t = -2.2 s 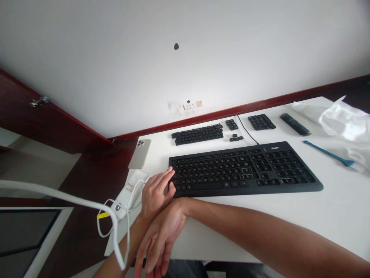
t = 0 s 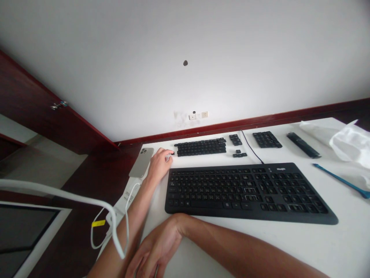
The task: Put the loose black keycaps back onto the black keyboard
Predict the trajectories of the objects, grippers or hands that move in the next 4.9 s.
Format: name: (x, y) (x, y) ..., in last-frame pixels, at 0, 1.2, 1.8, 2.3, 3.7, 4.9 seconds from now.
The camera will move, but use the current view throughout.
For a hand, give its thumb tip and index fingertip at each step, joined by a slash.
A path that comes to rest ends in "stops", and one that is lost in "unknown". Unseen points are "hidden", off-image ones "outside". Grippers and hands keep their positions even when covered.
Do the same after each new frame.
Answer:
black keycap: (172, 154) (172, 179) (171, 179) (172, 180) (172, 182) hidden
left hand: (170, 158)/(174, 154) (171, 177)/(174, 175) (171, 178)/(173, 177) (172, 179)/(175, 179) (169, 190)/(173, 181) (169, 192)/(174, 188)

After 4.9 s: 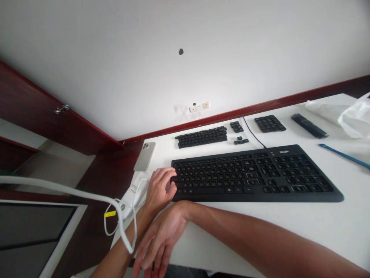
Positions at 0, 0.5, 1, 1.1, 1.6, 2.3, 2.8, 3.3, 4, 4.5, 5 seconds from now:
black keycap: (176, 138) (176, 138) (175, 138) (175, 138) (174, 144) (172, 163) (172, 163) stops
left hand: (172, 182)/(177, 177) (173, 176)/(175, 172) (172, 140)/(174, 135) (173, 139)/(175, 135) (174, 146)/(175, 144) (172, 165)/(175, 163) (173, 164)/(175, 164) stops

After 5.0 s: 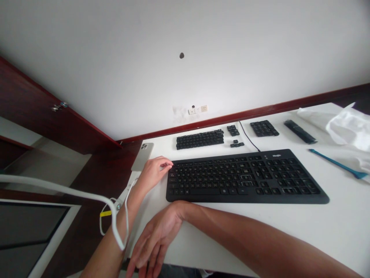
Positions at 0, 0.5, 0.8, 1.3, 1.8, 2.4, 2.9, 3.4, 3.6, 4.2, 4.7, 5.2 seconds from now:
black keycap: hidden hidden hidden hidden hidden hidden (176, 148) (176, 148) (176, 148) (174, 151) (175, 153) (171, 164)
left hand: (171, 166)/(173, 167) (173, 161)/(173, 161) (177, 163)/(175, 165) (177, 164)/(173, 165) (174, 162)/(174, 164) (170, 153)/(170, 155) (162, 144)/(161, 155) stops
right hand: (136, 273)/outside (137, 271)/outside (137, 272)/outside (139, 270)/outside (138, 271)/outside (136, 272)/outside outside (183, 146)/(177, 147) (183, 148)/(177, 146) (179, 151)/(175, 152) (176, 154)/(173, 154) (176, 165)/(169, 163)

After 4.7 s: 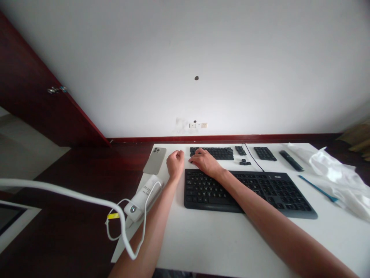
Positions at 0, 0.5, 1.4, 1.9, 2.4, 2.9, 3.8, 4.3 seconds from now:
black keycap: (191, 161) (196, 171) (205, 185) (200, 191) (200, 194) stops
right hand: (192, 163)/(188, 163) (199, 172)/(192, 170) (207, 184)/(203, 187) (203, 192)/(199, 192) (202, 195)/(198, 195) (201, 195)/(198, 198) (203, 195)/(201, 199) (202, 199)/(204, 205)

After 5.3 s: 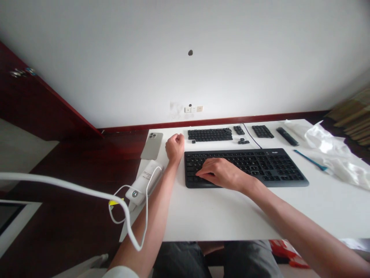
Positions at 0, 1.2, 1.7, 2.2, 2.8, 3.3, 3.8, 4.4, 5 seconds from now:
black keycap: (194, 141) (193, 143) (208, 170) (205, 173) (204, 176) (204, 175) stops
right hand: (200, 175)/(195, 177) (195, 144)/(192, 146) (209, 173)/(206, 169) (207, 174)/(204, 174) (206, 177)/(204, 180) (206, 182)/(203, 178) (208, 182)/(203, 181) (207, 185)/(201, 179) (208, 182)/(203, 182)

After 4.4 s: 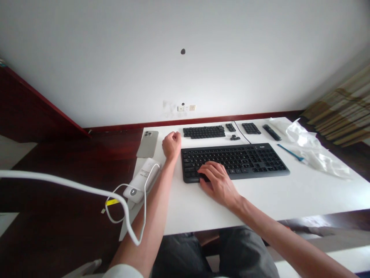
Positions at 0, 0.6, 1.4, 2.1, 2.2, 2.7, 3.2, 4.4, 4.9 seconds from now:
black keycap: hidden (193, 137) (193, 137) (193, 136) (193, 137) (194, 140) (193, 140) (206, 162) (204, 165)
right hand: (205, 179)/(199, 173) (205, 176)/(201, 177) (204, 132)/(198, 128) (196, 139)/(193, 136) (196, 139)/(192, 137) (196, 141)/(193, 141) (195, 141)/(189, 138) (210, 167)/(202, 162) (214, 165)/(203, 169)

